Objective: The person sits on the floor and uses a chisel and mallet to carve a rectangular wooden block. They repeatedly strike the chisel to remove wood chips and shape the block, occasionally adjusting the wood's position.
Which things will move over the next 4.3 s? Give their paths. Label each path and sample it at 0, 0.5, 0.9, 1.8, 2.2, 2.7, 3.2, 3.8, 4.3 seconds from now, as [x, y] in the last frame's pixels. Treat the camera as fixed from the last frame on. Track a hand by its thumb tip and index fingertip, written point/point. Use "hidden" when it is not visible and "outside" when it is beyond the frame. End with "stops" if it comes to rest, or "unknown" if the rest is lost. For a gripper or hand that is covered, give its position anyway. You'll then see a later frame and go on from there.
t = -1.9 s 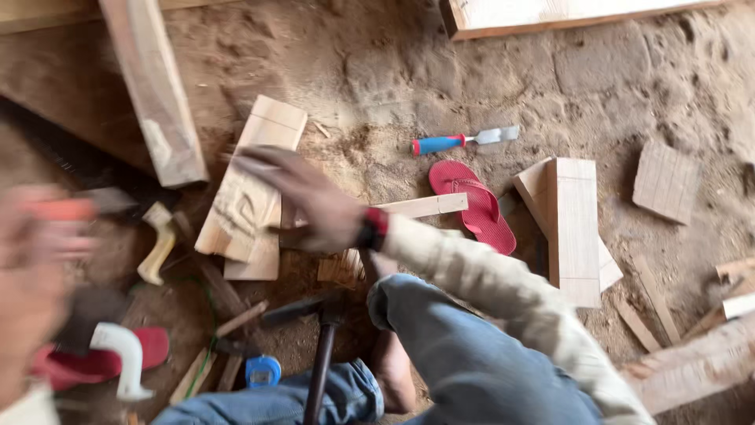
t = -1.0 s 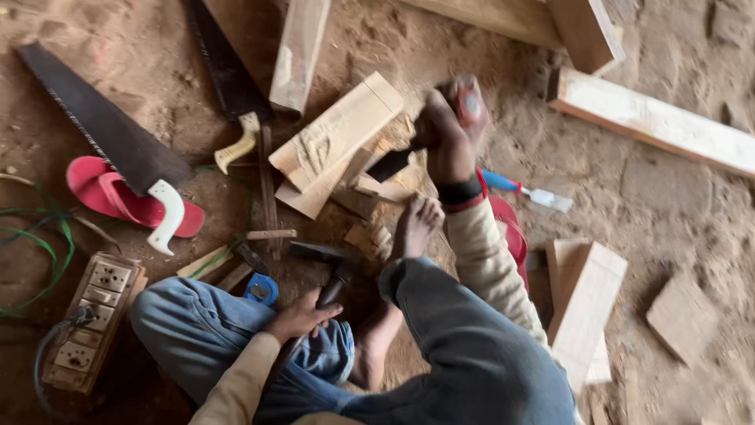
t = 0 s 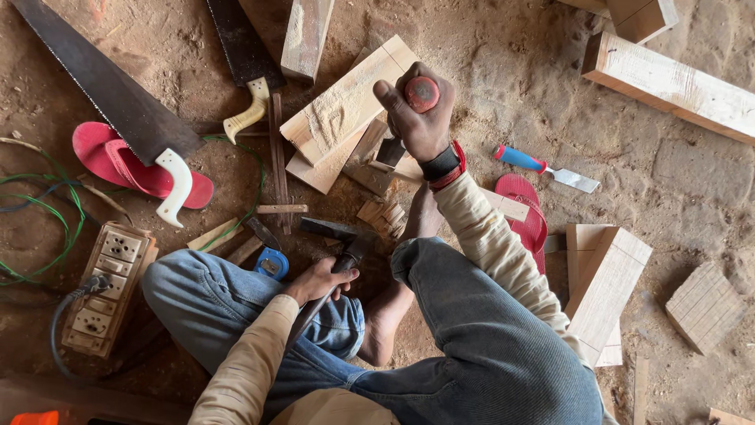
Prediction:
red-handled chisel: [410, 113] [418, 111] [409, 134] [398, 138] [402, 137] [399, 137] [398, 142] [397, 149] [393, 148]
long-handled adze hammer: [339, 269] [340, 267] [333, 243] [317, 102] [362, 112] [173, 104] [375, 116] [378, 108] [357, 133]
left hand: [360, 271]/[350, 275] [358, 270]/[353, 273] [356, 259]/[344, 256] [348, 156]/[334, 145] [368, 167]/[359, 142] [283, 149]/[242, 108] [369, 168]/[360, 132] [380, 171]/[374, 139] [353, 183]/[339, 162]
right hand: [386, 84]/[403, 97] [394, 86]/[407, 95] [384, 135]/[392, 128] [376, 151]/[377, 140] [378, 149]/[392, 109] [374, 141]/[379, 137] [372, 143]/[385, 113] [367, 151]/[375, 121] [372, 156]/[379, 118]

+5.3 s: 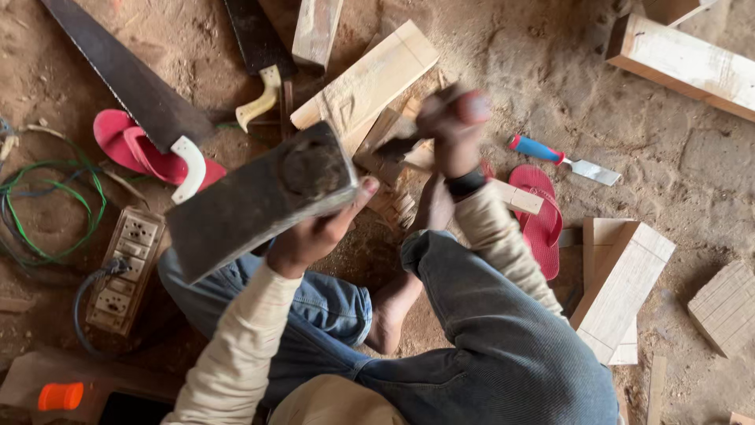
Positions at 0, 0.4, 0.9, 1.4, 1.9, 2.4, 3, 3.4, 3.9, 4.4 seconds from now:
red-handled chisel: [442, 123] [449, 121] [430, 137] hidden hidden hidden hidden hidden hidden hidden
long-handled adze hammer: [277, 198] [271, 238] [277, 237] [351, 129] [364, 137] [366, 132] [344, 196] [354, 141] [366, 159] [364, 142]
left hand: [365, 197]/[364, 180] [362, 243]/[351, 213] [368, 235]/[334, 168] [392, 159]/[422, 154] [398, 150]/[418, 137] [378, 146]/[411, 145] [376, 202]/[381, 158] [404, 166]/[402, 126] [387, 156]/[411, 146] [407, 168]/[382, 138]
right hand: [436, 117]/[440, 111] [434, 98]/[449, 103] [404, 131]/[408, 137] [389, 137]/[395, 139] [388, 142]/[394, 140] [378, 138]/[383, 132] [391, 180]/[395, 171] [393, 150]/[399, 140] [381, 158]/[386, 144] [375, 153]/[380, 137]

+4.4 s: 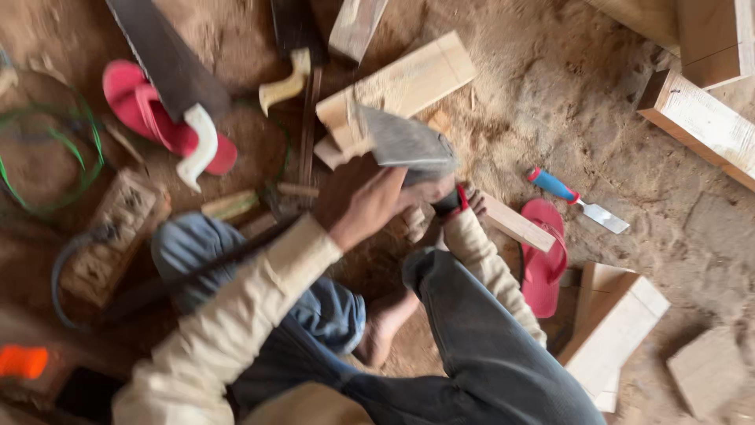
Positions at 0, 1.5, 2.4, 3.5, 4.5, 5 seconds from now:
red-handled chisel: hidden [471, 171] hidden hidden hidden [511, 167]
long-handled adze hammer: [395, 153] [396, 147] [400, 198] [433, 197] [423, 187] [373, 165]
left hand: [434, 188]/[414, 153] [442, 181]/[436, 145] [437, 229]/[430, 200] [470, 201]/[479, 161] [444, 186]/[442, 175] [429, 202]/[455, 192]
right hand: [395, 160]/[402, 145] [427, 152]/[440, 149] [420, 183]/[434, 178] [431, 159]/[448, 154] [422, 154]/[439, 148] [451, 147]/[472, 144]

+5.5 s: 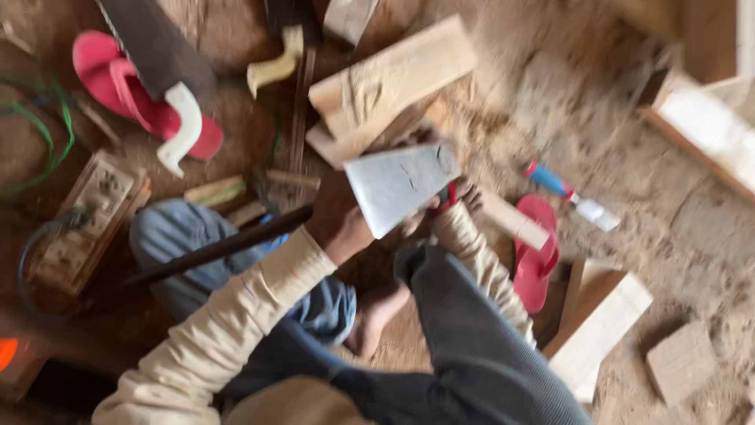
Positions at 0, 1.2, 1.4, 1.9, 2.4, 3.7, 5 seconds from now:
red-handled chisel: hidden [490, 100] [472, 96] [485, 109] [477, 120] hidden [468, 75]
long-handled adze hammer: [377, 195] [311, 169] [307, 170] [273, 171] [284, 176] [277, 4] [286, 241]
left hand: [418, 191]/[426, 166] [406, 226]/[401, 153] [403, 223]/[395, 149] [372, 221]/[363, 154] [293, 117]/[358, 143] [476, 165]/[468, 70] [390, 287]/[365, 197]
right hand: [390, 157]/[407, 148] [467, 62]/[475, 79] [442, 65]/[457, 82] [466, 75]/[474, 85] [449, 101]/[453, 104] [407, 127]/[418, 98] [428, 47]/[445, 58]

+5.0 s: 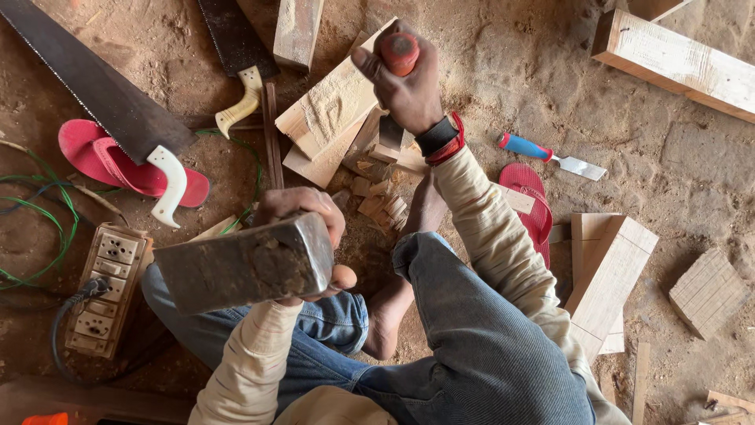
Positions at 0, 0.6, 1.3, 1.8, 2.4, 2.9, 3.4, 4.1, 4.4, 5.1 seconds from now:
red-handled chisel: [396, 73] hidden hidden [471, 115] [485, 126] stops
long-handled adze hammer: [260, 260] [269, 143] [361, 120] [288, 130] [264, 244] [266, 253] [262, 248] [277, 244] [274, 240] [278, 206]
notched rectangular wooden block: [419, 163] [419, 163] [419, 163] [419, 163] [419, 163] [419, 163] [436, 148] [443, 167] [446, 168] [453, 174]
left hand: [362, 279]/[323, 205] [388, 214]/[368, 145] [406, 158]/[381, 127] [392, 202]/[368, 163] [385, 279]/[350, 207] [359, 282]/[328, 204] [362, 272]/[327, 194] [399, 243]/[344, 196] [400, 235]/[342, 201] [371, 177]/[362, 181]
right hand: [360, 56]/[381, 61] [383, 117]/[392, 99] [374, 139]/[388, 112] [500, 73]/[503, 82] [407, 136]/[403, 125] [393, 113]/[403, 102] [431, 152]/[448, 126] [438, 170]/[447, 153] [429, 163]/[451, 161] [413, 179]/[442, 160]

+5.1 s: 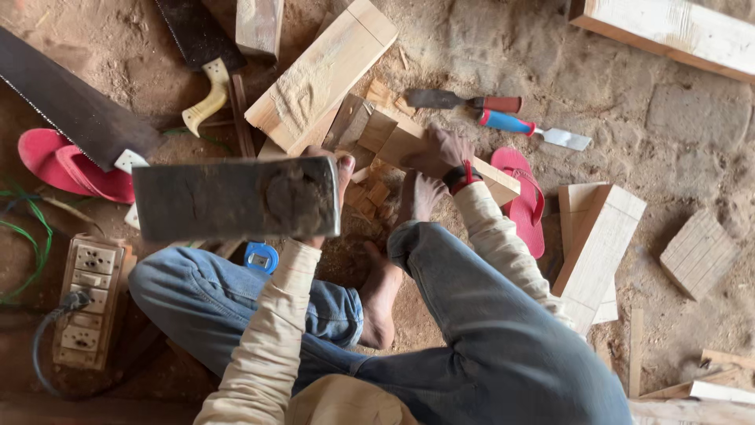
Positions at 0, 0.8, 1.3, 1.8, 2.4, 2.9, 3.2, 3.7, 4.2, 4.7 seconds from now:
long-handled adze hammer: [254, 201] [345, 140] [344, 158] [344, 160] [377, 131] [382, 120] [386, 94] [378, 101] [391, 124] [385, 132]
notched rectangular wooden block: [431, 151] [445, 164] [449, 159] [451, 149] [447, 142] [448, 141] [448, 141] [449, 141] [456, 141] [450, 143]
left hand: [350, 163]/[341, 168] [338, 175]/[339, 185] [341, 183]/[338, 199] [338, 202]/[342, 207] [368, 162]/[367, 170] [370, 159]/[367, 167] [365, 154]/[368, 161] [364, 148]/[371, 157] [380, 163]/[377, 176] [380, 159]/[372, 172]

